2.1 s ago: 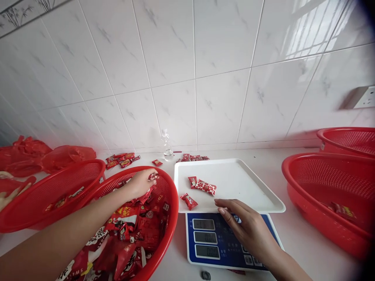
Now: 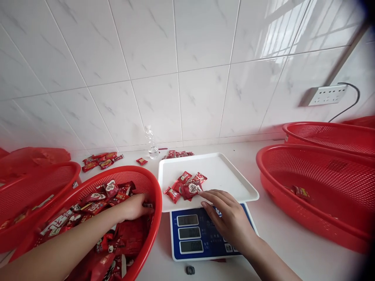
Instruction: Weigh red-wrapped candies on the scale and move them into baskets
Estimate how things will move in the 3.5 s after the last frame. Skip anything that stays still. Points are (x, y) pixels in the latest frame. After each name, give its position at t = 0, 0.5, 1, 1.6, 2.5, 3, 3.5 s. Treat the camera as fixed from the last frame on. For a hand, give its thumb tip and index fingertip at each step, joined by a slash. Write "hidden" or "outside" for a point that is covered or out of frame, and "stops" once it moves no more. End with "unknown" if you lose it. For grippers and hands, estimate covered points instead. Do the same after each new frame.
small handful of red candies: (148, 205) (146, 198) (157, 169) (176, 178) (175, 175) stops
left hand: (154, 212)/(156, 208) (152, 204)/(150, 199) (160, 170)/(157, 163) (186, 183)/(183, 169) unknown
right hand: (205, 202)/(198, 196) (206, 201)/(199, 196) (208, 200)/(202, 194) (207, 200)/(202, 195) (203, 195)/(195, 184) (181, 195)/(176, 184) (181, 191)/(174, 183)

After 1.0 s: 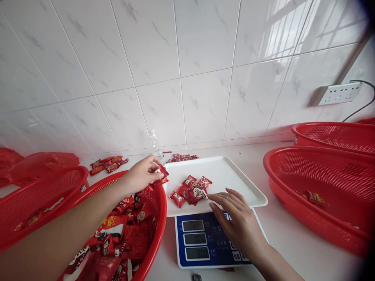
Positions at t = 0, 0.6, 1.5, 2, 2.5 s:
small handful of red candies: (161, 173) (180, 182) (179, 179) stops
left hand: (164, 174)/(161, 167) (191, 187)/(188, 173) unknown
right hand: (213, 205)/(207, 199) (212, 205)/(207, 200) (208, 200)/(200, 189) (185, 200)/(180, 188) (186, 195)/(178, 187)

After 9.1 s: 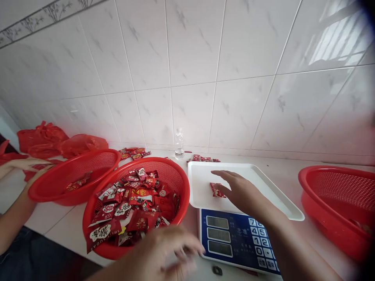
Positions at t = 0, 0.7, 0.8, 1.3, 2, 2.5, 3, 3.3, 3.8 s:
bunch of red candy packets: hidden hidden hidden hidden (171, 180) (170, 192) (213, 181) (217, 184) (217, 182)
left hand: (190, 241)/(196, 240) (174, 209)/(178, 197) (175, 213)/(181, 201) (184, 219)/(187, 206) (176, 187)/(179, 188) (172, 199)/(171, 197) (216, 181)/(210, 168) (220, 166)/(212, 161) (174, 178)/(174, 176)
right hand: (217, 183)/(211, 173) (231, 182)/(224, 169) (231, 182)/(224, 169) (233, 186)/(224, 172) (238, 185)/(230, 168) (238, 186)/(229, 169) (236, 187)/(227, 172) (231, 191)/(220, 177) (232, 188)/(221, 179)

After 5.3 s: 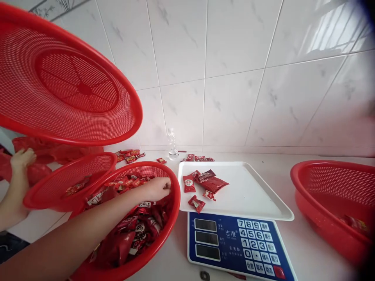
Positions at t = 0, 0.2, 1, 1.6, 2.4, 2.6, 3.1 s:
bunch of red candy packets: (205, 184) (205, 184) (205, 184) (205, 184) (215, 184) (218, 182) (211, 167)
left hand: (169, 190)/(170, 192) (166, 206)/(168, 205) (164, 212)/(166, 213) (196, 181)/(193, 180) (225, 204)/(220, 177) (228, 198)/(223, 180) (217, 169)/(216, 169)

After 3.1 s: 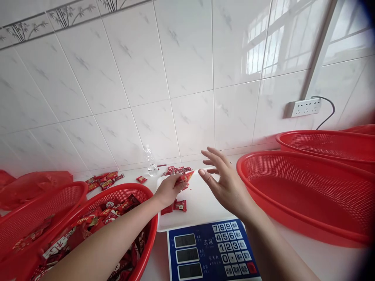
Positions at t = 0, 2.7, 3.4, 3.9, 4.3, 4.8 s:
bunch of red candy packets: (183, 180) (195, 175) (234, 163) (274, 200) stops
left hand: (188, 181)/(188, 180) (200, 182)/(195, 166) (178, 204)/(174, 178) (135, 238)/(141, 231) (138, 250)/(145, 238) (148, 234)/(151, 223)
right hand: (200, 171)/(200, 153) (202, 166)/(189, 173) (240, 147)/(230, 157) unknown

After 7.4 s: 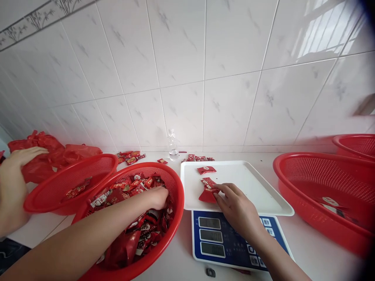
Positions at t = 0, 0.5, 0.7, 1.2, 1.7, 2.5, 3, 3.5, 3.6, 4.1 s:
few red-wrapped candies: hidden hidden hidden hidden hidden (183, 164) (193, 175) (201, 184) stops
left hand: (165, 206)/(169, 203) (160, 211)/(166, 206) (159, 211)/(163, 205) (156, 211)/(162, 210) (157, 208)/(159, 205) (182, 172)/(182, 173) unknown
right hand: (216, 193)/(213, 188) (217, 194)/(213, 188) (216, 194)/(213, 188) (217, 194)/(213, 188) (217, 194)/(213, 190) (218, 192)/(213, 186) (219, 192)/(213, 183) (223, 198)/(212, 195) (223, 197)/(212, 195) (220, 196)/(209, 189)

